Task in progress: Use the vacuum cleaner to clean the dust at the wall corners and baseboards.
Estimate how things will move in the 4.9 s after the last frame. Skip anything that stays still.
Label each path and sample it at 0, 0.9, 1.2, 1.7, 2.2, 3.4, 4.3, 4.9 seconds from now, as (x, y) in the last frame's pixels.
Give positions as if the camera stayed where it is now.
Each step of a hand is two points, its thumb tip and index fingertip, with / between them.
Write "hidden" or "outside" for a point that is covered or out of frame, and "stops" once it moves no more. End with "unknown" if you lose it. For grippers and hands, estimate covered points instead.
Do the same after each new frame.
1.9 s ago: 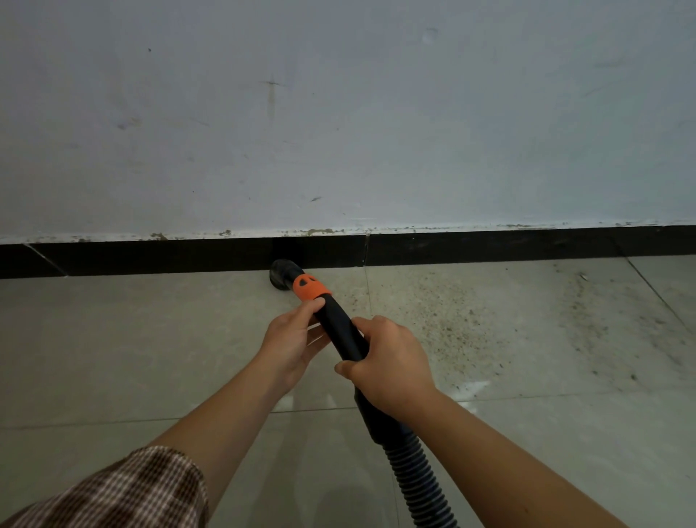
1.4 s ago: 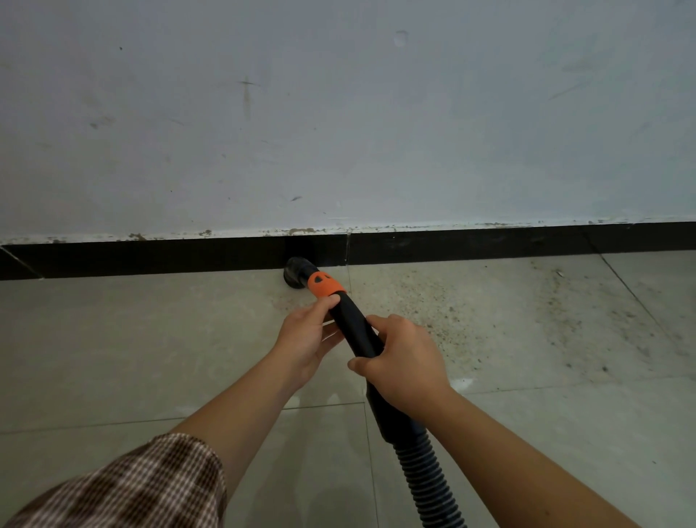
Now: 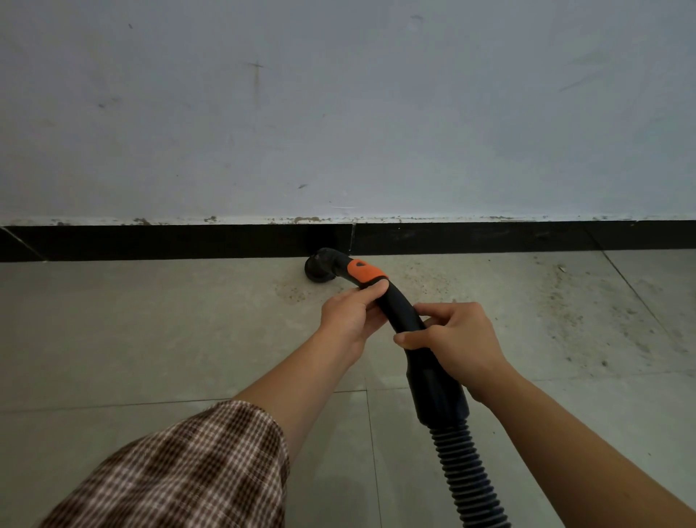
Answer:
black and orange vacuum wand with brush nozzle and hose: (401, 312) (368, 316) (378, 321) (404, 323) (424, 321) (455, 349) (436, 352) (494, 370)
left hand: (388, 285)/(387, 287) (352, 289)/(343, 293) (361, 294)/(351, 299) (387, 296)/(378, 301) (406, 294)/(398, 297) (435, 319)/(421, 323) (414, 322)/(402, 325) (470, 334)/(455, 335)
right hand: (394, 338)/(403, 309) (363, 343)/(369, 313) (378, 349)/(380, 318) (404, 353)/(407, 325) (424, 348)/(426, 318) (463, 384)/(460, 349) (442, 386)/(441, 354) (502, 406)/(505, 374)

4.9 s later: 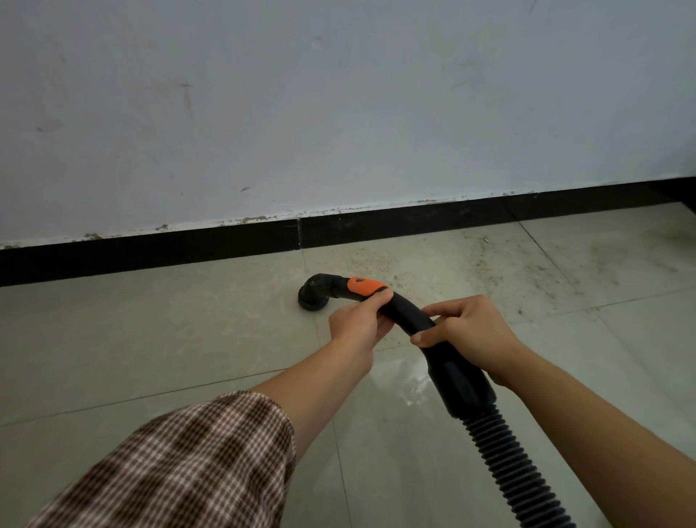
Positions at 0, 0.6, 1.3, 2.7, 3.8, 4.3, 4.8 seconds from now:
black and orange vacuum wand with brush nozzle and hose: (410, 317) (461, 336) (520, 385) (525, 358) (470, 317) (439, 299) (411, 287)
left hand: (393, 293)/(383, 297) (441, 311)/(431, 316) (487, 352)/(480, 357) (501, 328)/(491, 332) (450, 294)/(443, 295) (421, 278)/(415, 279) (395, 266)/(388, 269)
right hand: (414, 341)/(413, 316) (474, 364)/(464, 341) (544, 420)/(525, 391) (543, 387)/(529, 362) (479, 340)/(471, 316) (447, 322)/(441, 297) (417, 308)/(412, 285)

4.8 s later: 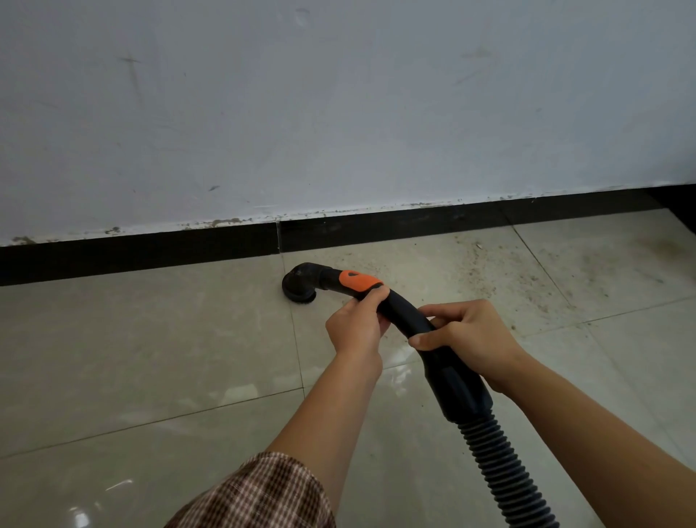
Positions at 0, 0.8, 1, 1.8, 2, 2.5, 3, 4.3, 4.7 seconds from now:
black and orange vacuum wand with brush nozzle and hose: (407, 317) (383, 291) (391, 291) (424, 289) (431, 291) (432, 297) (428, 309) (496, 351) (525, 377)
left hand: (389, 290)/(380, 292) (369, 265)/(363, 269) (377, 266)/(371, 270) (412, 264)/(407, 267) (419, 265)/(415, 268) (420, 273)/(412, 275) (412, 282)/(402, 287) (478, 322)/(467, 323) (505, 345)/(495, 346)
right hand: (414, 345)/(408, 315) (381, 316)/(381, 294) (389, 316)/(391, 293) (421, 315)/(425, 290) (427, 314)/(434, 287) (431, 321)/(431, 301) (429, 337)/(434, 316) (508, 387)/(498, 353) (542, 417)/(528, 379)

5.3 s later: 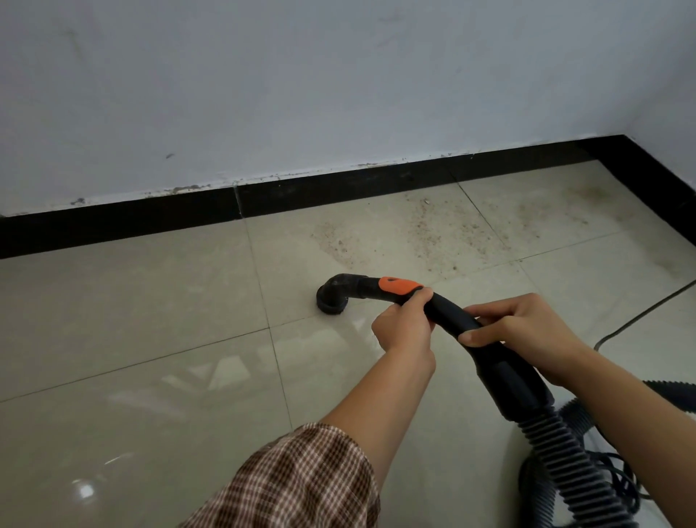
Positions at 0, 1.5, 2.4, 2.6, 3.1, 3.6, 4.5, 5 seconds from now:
black and orange vacuum wand with brush nozzle and hose: (452, 318) (501, 371) (503, 324) (495, 313) (481, 294) (472, 288) (475, 272) (454, 278)
left hand: (433, 292)/(426, 295) (473, 342)/(464, 345) (483, 299)/(474, 302) (476, 288)/(468, 290) (463, 271)/(458, 274) (454, 266)/(447, 269) (460, 251)/(449, 257) (437, 256)/(426, 263)
right hand: (465, 343)/(453, 321) (525, 405)/(502, 371) (513, 354)/(502, 323) (505, 339)/(496, 311) (484, 314)/(482, 295) (481, 310)/(473, 293) (485, 291)/(479, 279) (462, 296)/(455, 282)

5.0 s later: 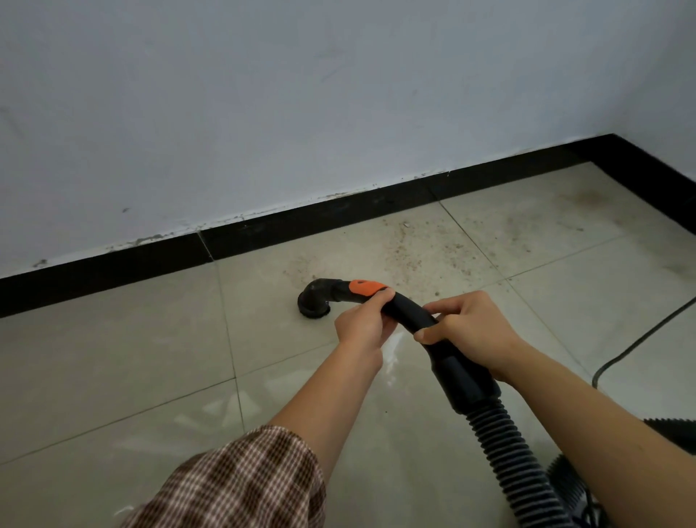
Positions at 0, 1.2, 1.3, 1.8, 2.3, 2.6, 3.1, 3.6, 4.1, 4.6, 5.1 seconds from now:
black and orange vacuum wand with brush nozzle and hose: (413, 316) (379, 287) (374, 284) (351, 267) (358, 257) (371, 266) (403, 284) (443, 299) (481, 320) (526, 360) (528, 381)
left hand: (395, 291)/(386, 300) (365, 266)/(360, 272) (360, 263)/(355, 269) (341, 248)/(337, 253) (349, 241)/(348, 245) (362, 248)/(359, 253) (391, 263)/(387, 268) (428, 275)/(424, 281) (464, 293)/(459, 299) (507, 330)/(498, 333) (505, 347)/(498, 349)
right hand: (419, 338)/(411, 322) (381, 309)/(379, 287) (376, 306)/(372, 284) (349, 284)/(347, 259) (354, 276)/(351, 251) (371, 287)/(364, 265) (405, 306)/(400, 283) (445, 325)/(441, 298) (484, 348)/(481, 318) (530, 389)/(518, 360) (537, 416)/(521, 383)

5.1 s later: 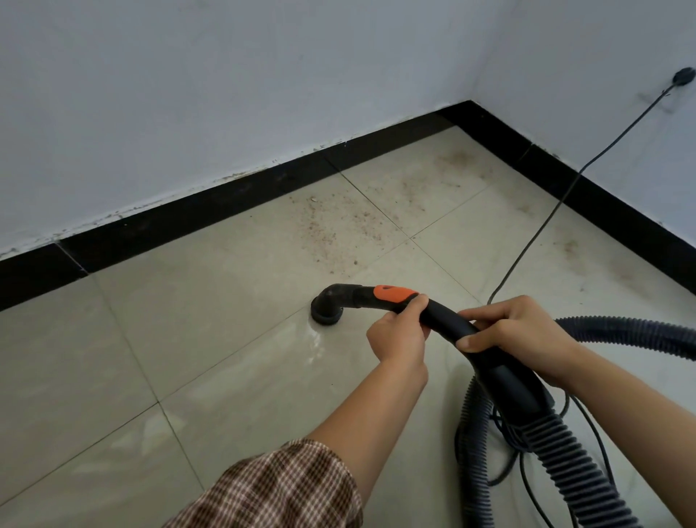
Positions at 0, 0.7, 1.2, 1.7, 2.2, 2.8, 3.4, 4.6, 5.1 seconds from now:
black and orange vacuum wand with brush nozzle and hose: (450, 323) (360, 273) (316, 251) (279, 242) (298, 232) (332, 240) (366, 258) (406, 299) (456, 341)
left hand: (428, 299)/(422, 303) (343, 251)/(335, 256) (303, 233)/(298, 239) (265, 225)/(263, 231) (286, 216)/(283, 220) (320, 220)/(320, 223) (355, 237)/(351, 241) (393, 271)/(391, 278) (439, 308)/(434, 315)
right hand: (463, 350)/(447, 327) (365, 290)/(362, 280) (322, 269)/(317, 258) (278, 260)/(278, 247) (297, 251)/(297, 241) (330, 258)/(326, 245) (366, 278)/(361, 266) (404, 324)/(398, 307) (459, 370)/(448, 351)

